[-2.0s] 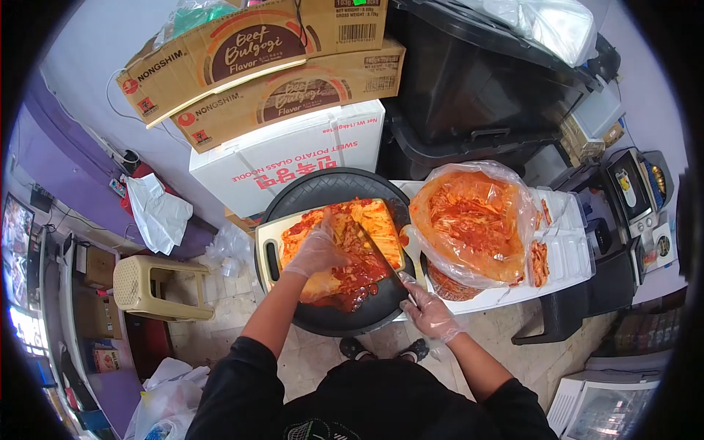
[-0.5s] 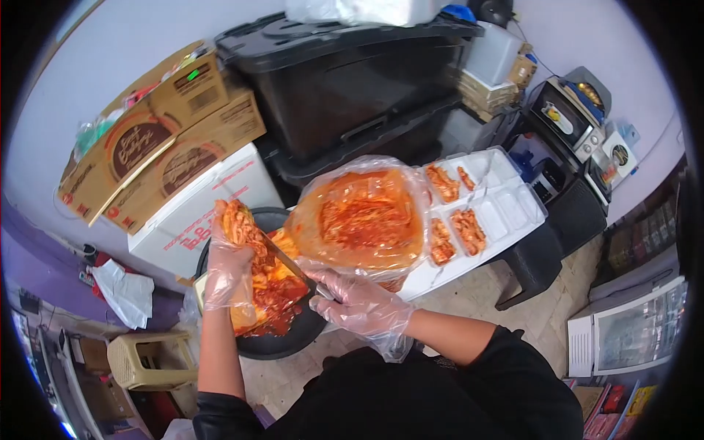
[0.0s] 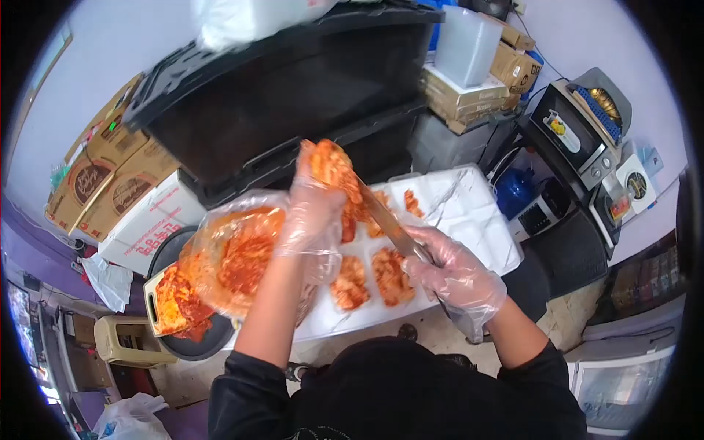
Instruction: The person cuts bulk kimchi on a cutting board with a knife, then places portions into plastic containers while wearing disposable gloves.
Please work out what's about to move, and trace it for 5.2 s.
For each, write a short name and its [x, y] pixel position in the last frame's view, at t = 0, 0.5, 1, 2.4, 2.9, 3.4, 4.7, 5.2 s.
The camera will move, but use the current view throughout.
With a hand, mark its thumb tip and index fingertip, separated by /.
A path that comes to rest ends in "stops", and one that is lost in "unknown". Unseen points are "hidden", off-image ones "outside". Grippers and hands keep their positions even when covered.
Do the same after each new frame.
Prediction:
kitchen knife: [394, 231] [447, 215] [443, 206] [456, 207] [454, 215] [445, 215] [454, 215] [465, 212]
large handful of cut kimchi: [332, 168] [412, 194] [418, 198] [421, 195] [414, 203] stops
left hand: [347, 196]/[314, 145] [424, 210]/[402, 185] [414, 191]/[411, 165] [411, 164]/[410, 162] [407, 193]/[403, 191] [405, 181]/[400, 180] [418, 195]/[416, 185] [435, 265]/[433, 261]
right hand: [411, 269]/[401, 230] [457, 236]/[452, 219] [456, 229]/[452, 217] [471, 238]/[466, 225] [467, 242]/[463, 228] [451, 235]/[448, 219] [470, 230]/[461, 220] [487, 235]/[477, 225]

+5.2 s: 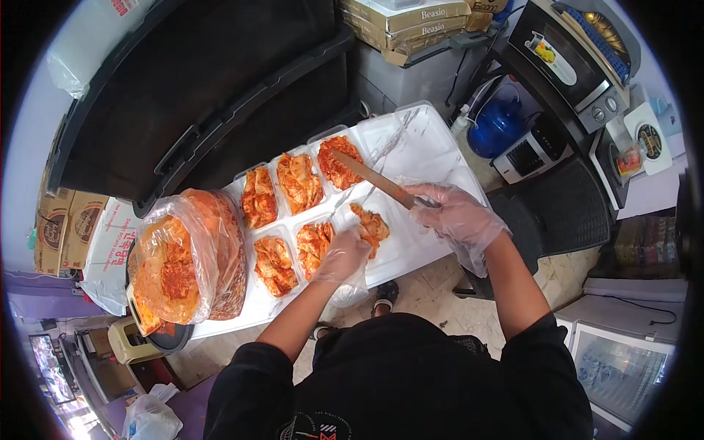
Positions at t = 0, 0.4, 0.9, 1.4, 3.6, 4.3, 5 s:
kitchen knife: [383, 183] [375, 181] [394, 243] [295, 288] [161, 313] [126, 331] [354, 301]
small handful of cut kimchi: hidden hidden hidden hidden [173, 278] [125, 291] [343, 218]
left hand: [366, 242]/[368, 236] [366, 257]/[380, 241] [203, 250]/[204, 208] [87, 323]/[82, 310] [158, 274]/[171, 267] [129, 307]/[115, 282] [340, 242]/[342, 207]
right hand: [414, 217]/[407, 197] [405, 217]/[401, 194] [441, 280]/[434, 249] [357, 328]/[342, 295] [184, 338]/[181, 321] [145, 349]/[135, 329] [375, 344]/[378, 310]

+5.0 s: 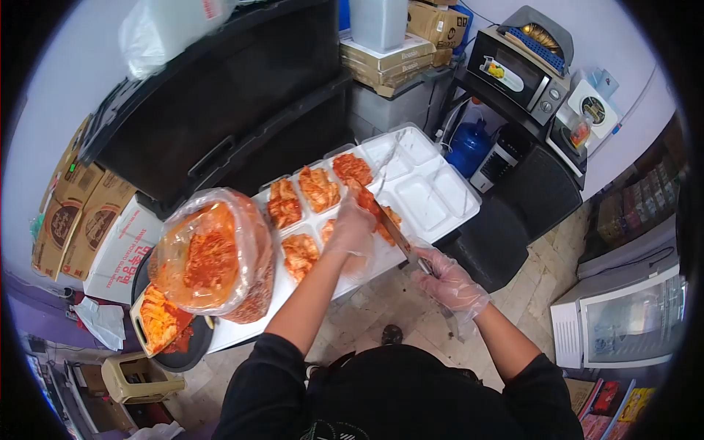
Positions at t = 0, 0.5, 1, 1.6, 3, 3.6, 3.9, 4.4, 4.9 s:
kitchen knife: [396, 233] [436, 220] [423, 234] [414, 223] [143, 301] stops
small handful of cut kimchi: [366, 200] [388, 223] stops
left hand: [367, 217]/[366, 189] [373, 215]/[372, 189] [347, 198]/[344, 171] [220, 204]/[202, 174] [133, 295]/[127, 286] [137, 289]/[142, 282] [129, 265]/[129, 255] [189, 284]/[186, 289] [188, 287]/[187, 288]
right hand: [416, 279]/[412, 251] [452, 266]/[446, 246] [434, 265]/[430, 247] [449, 261]/[440, 238] [154, 348]/[160, 346] [147, 348]/[152, 343] [183, 281]/[170, 270] [228, 299]/[236, 285] [248, 283]/[257, 281]

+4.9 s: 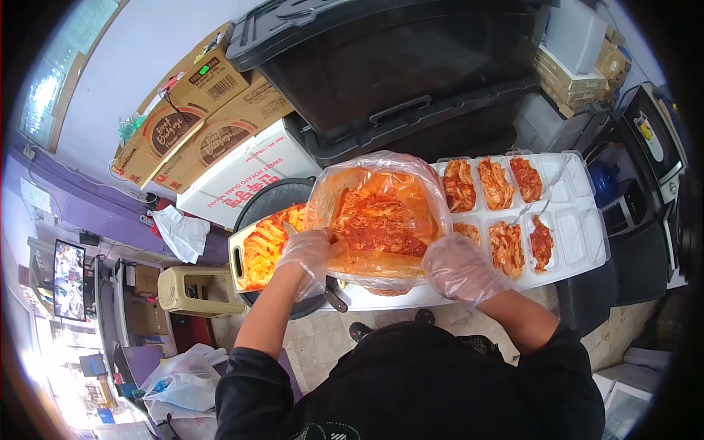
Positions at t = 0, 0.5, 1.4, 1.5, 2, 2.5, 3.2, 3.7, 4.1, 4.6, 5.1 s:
kitchen knife: [332, 297] [332, 297] [332, 297] [332, 297] [332, 297] [332, 297] [332, 297] [332, 297] [332, 297] [332, 297] [309, 260]
kimchi cabbage wedge: [376, 217] [376, 217] [380, 220] [381, 222] [374, 220] [378, 216] [376, 226] [382, 232] [385, 224] [243, 196] [217, 233]
clear plastic bag of kimchi: [377, 219] [378, 221] [383, 223] [384, 224] [384, 224] [384, 224] [383, 226] [384, 225] [402, 239] [378, 229] [377, 226]
left hand: [337, 244]/[330, 242] [350, 235]/[346, 225] [360, 252]/[362, 223] [376, 237]/[353, 220] [355, 218]/[344, 224] [366, 225]/[364, 222] [371, 257]/[363, 220] [362, 239]/[366, 207] [361, 210]/[386, 181] [216, 178]/[231, 141] [206, 220]/[214, 200]
right hand: [433, 269]/[439, 269] [434, 270]/[437, 268] [431, 273]/[432, 272] [432, 274]/[434, 273] [437, 273]/[438, 271] [437, 273]/[439, 270] [437, 272]/[439, 270] [439, 264]/[444, 267] [443, 265]/[445, 256] [350, 294]/[348, 277] [316, 287]/[322, 274]

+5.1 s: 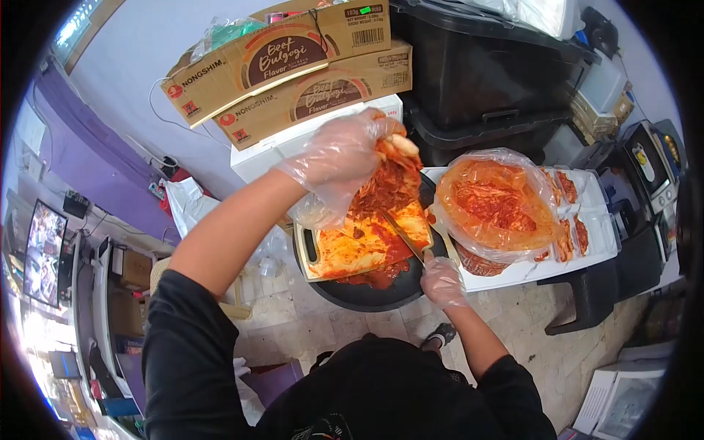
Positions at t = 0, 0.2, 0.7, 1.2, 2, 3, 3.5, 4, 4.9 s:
kitchen knife: [409, 242] [419, 258] [387, 259] [403, 262] [425, 254] [463, 239] [404, 225] [387, 226] [389, 222]
kimchi cabbage wedge: [388, 176] [379, 180] [396, 192] [358, 228] [379, 225] [374, 228] [371, 226] [366, 229] [372, 227]
left hand: [374, 156]/[398, 133] [363, 167]/[384, 149] [375, 180]/[391, 161] [331, 244]/[327, 226] [367, 245]/[390, 201] [380, 238]/[389, 214] [370, 250]/[355, 202] [356, 250]/[350, 210] [358, 244]/[352, 210]
right hand: [426, 268]/[429, 255] [446, 291]/[446, 282] [395, 286]/[401, 263] [420, 291]/[422, 267] [445, 282]/[437, 260] [478, 279]/[473, 267] [417, 274]/[419, 243] [396, 265]/[400, 242] [405, 267]/[409, 237]

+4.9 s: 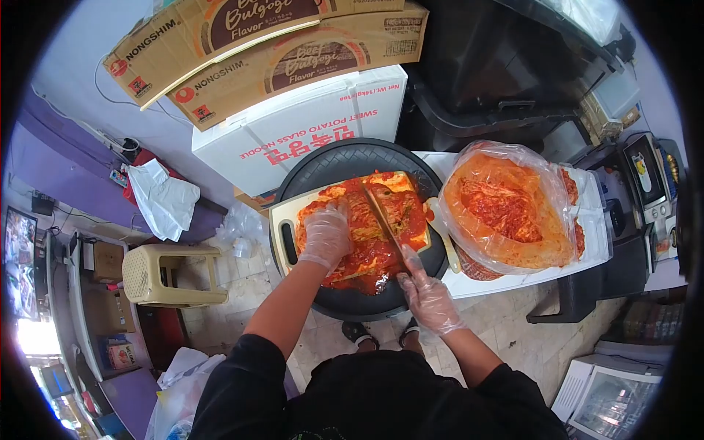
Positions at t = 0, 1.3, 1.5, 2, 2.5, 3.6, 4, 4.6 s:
kitchen knife: [389, 231] [399, 244] [377, 221] [388, 234] [365, 244] [385, 245] [349, 213] [368, 236]
left hand: [346, 245]/[338, 202] [346, 241]/[344, 220] [348, 245]/[346, 219] [349, 241]/[344, 209] [328, 246]/[317, 214] [327, 244]/[313, 215] [327, 244]/[315, 213] [325, 243]/[312, 219]
right hand: [404, 280]/[410, 246] [419, 287]/[419, 257] [404, 263]/[402, 232] [406, 273]/[405, 244] [381, 285]/[383, 251] [414, 288]/[410, 261] [373, 243]/[366, 214] [389, 280]/[389, 248]

